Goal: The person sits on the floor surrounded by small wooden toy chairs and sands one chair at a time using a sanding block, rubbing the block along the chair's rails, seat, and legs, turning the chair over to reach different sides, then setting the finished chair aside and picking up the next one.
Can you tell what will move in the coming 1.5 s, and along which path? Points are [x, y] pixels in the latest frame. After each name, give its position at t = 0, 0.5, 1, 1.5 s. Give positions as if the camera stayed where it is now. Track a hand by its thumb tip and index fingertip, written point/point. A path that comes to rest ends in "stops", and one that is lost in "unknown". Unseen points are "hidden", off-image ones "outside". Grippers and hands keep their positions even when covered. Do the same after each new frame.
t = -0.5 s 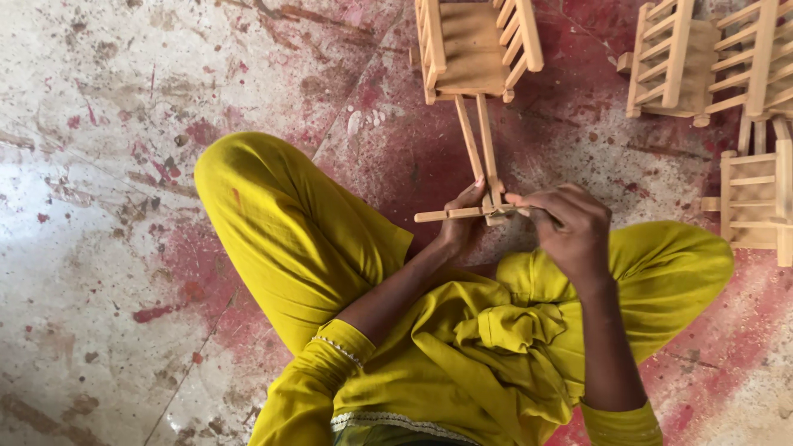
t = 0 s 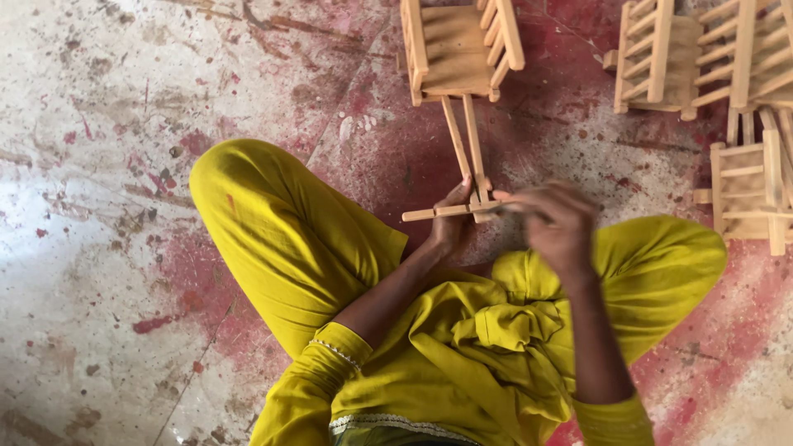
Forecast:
small metal hand tool: [518, 207] [580, 198] [484, 209] [483, 199]
right hand: [519, 192]/[512, 197] [575, 197]/[571, 187] [491, 201]/[484, 196] [486, 196]/[474, 197]

